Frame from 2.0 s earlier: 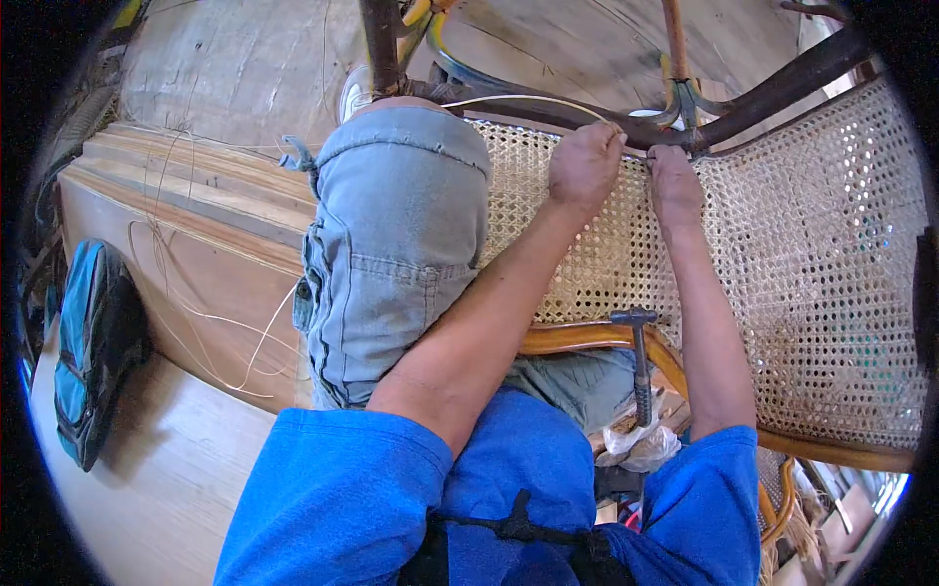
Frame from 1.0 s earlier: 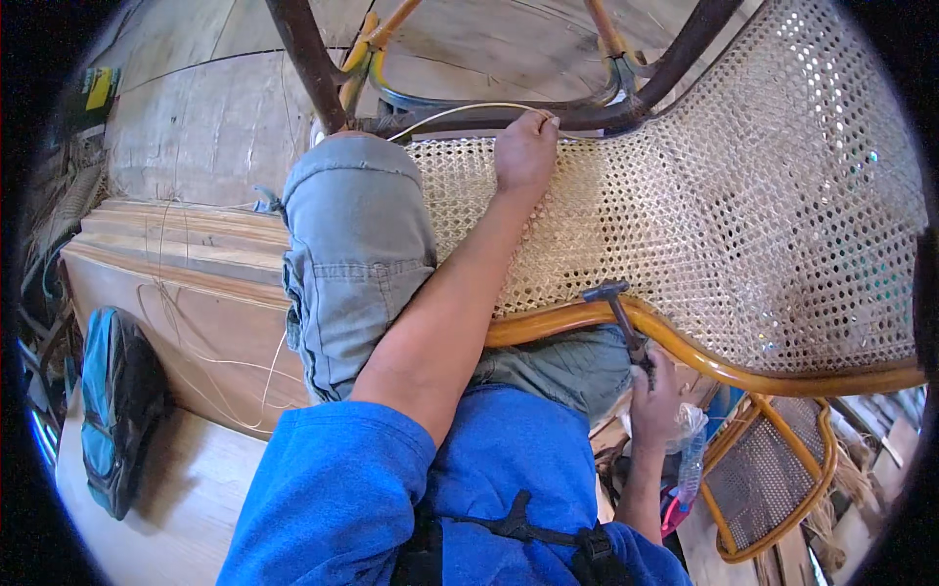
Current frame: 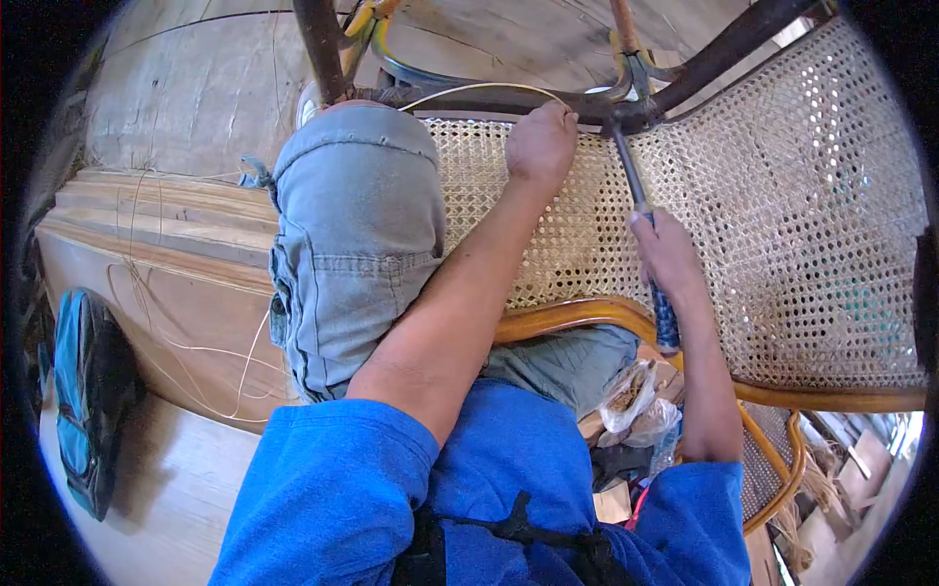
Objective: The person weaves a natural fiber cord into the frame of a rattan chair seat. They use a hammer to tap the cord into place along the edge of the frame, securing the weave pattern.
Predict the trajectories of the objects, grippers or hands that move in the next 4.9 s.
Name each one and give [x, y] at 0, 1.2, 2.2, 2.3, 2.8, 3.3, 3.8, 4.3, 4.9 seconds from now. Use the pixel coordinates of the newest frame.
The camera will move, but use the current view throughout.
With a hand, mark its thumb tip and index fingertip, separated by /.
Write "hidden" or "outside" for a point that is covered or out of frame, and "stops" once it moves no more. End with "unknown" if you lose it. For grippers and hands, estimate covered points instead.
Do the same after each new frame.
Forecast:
hammer with dark blue grip: [646, 227] [646, 222] [598, 326] stops
long thin rattan cord: [484, 85] [490, 81] [497, 69] stops
bunch of small wooden pegs: hidden hidden [617, 180] [618, 189] [627, 201] [630, 199] [620, 198] [613, 199] hidden
left hand: [572, 115]/[562, 118] [577, 120]/[568, 113] [632, 134]/[644, 165] [627, 131]/[652, 173] [583, 119]/[664, 173] [578, 116]/[668, 168] [589, 123]/[663, 176] [629, 161]/[638, 182] [630, 191]/[625, 203]
right hand: [633, 217]/[637, 230] [636, 212]/[636, 224] [614, 360]/[629, 340] [627, 352]/[638, 339] [659, 221]/[665, 203] [649, 205]/[651, 194] [641, 201]/[640, 202] [658, 193]/[651, 182] [640, 195]/[634, 193]

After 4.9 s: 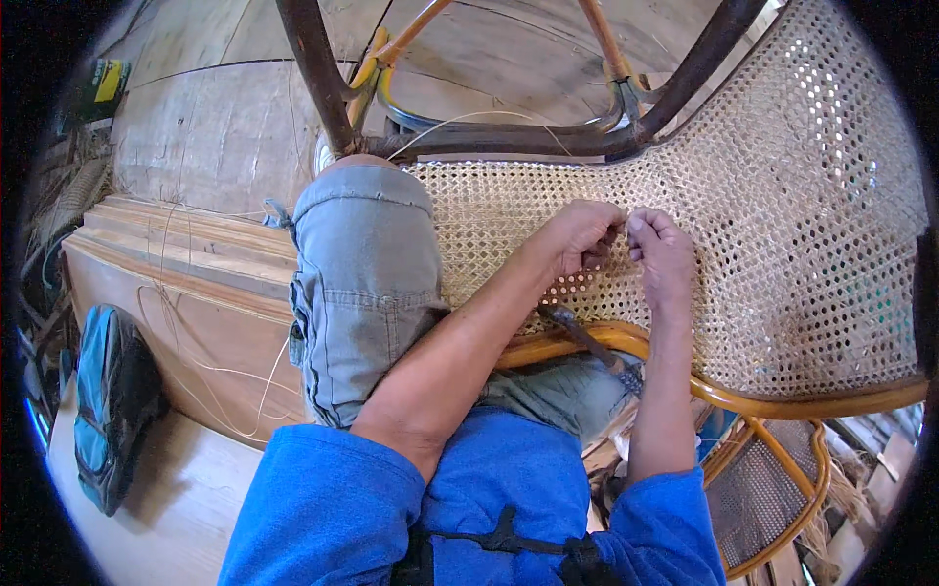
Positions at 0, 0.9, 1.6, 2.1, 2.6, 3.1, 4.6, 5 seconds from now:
hammer with dark blue grip: [594, 349] [594, 349] [594, 349] [594, 349] [594, 349] [594, 349] [640, 251] [621, 240]
long thin rattan cord: [481, 113] [482, 111] [478, 119] [482, 121] [476, 123] stops
small wooden peg: [625, 218] [589, 162] [586, 160] hidden hidden hidden hidden hidden
left hand: [623, 216]/[619, 228] [567, 148]/[559, 150] [571, 151]/[566, 150] [578, 160]/[574, 158] [579, 161]/[573, 159] [575, 158]/[569, 157] [570, 157]/[560, 156] [564, 154]/[558, 158]
right hand: [632, 218]/[627, 217] [596, 161]/[597, 156] [598, 159]/[593, 154] [600, 167]/[591, 162] [604, 167]/[591, 161] [603, 165]/[591, 160] [633, 262]/[638, 258] [616, 241]/[620, 253]

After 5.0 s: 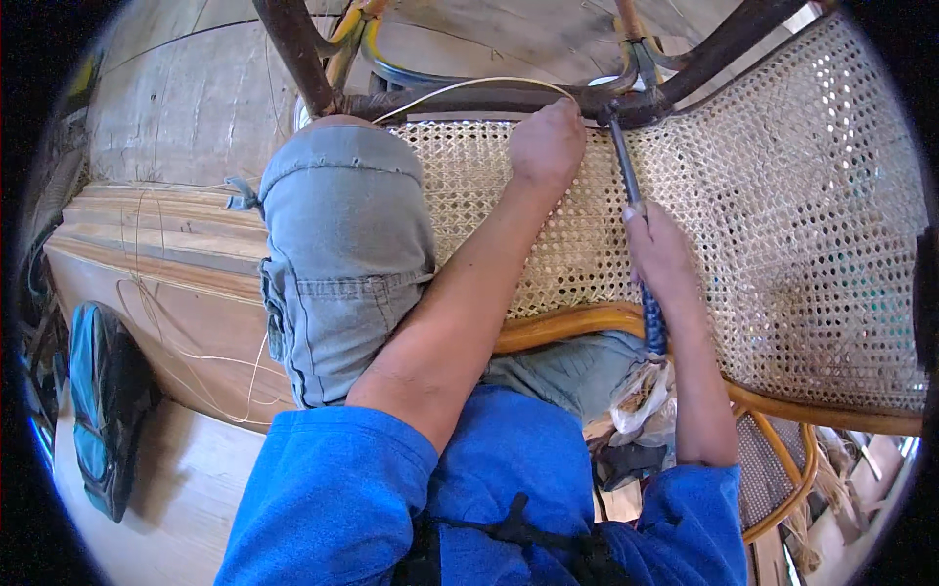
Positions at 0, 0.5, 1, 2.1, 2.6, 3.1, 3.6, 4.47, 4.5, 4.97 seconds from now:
hammer with dark blue grip: [637, 217] [647, 218] [647, 228] [622, 337] stops
long thin rattan cord: [477, 81] [481, 78] [485, 83] [494, 70] [494, 70] [494, 70] [483, 71] stops
small wooden peg: hidden hidden hidden hidden hidden [658, 190] [622, 129] hidden hidden hidden
left hand: [575, 115]/[567, 119] [575, 117]/[570, 118] [579, 120]/[569, 119] [596, 111]/[686, 185] [618, 130]/[675, 203] [649, 188]/[649, 205] [575, 111]/[555, 115] [572, 104]/[563, 106] [572, 105]/[564, 107] [585, 121]/[579, 120]
right hand: [629, 215]/[631, 227] [637, 209]/[634, 223] [632, 209]/[638, 232] [671, 275]/[679, 257] [652, 220]/[652, 207] [671, 193]/[668, 179] [631, 133]/[629, 123] [597, 122]/[591, 114] stops

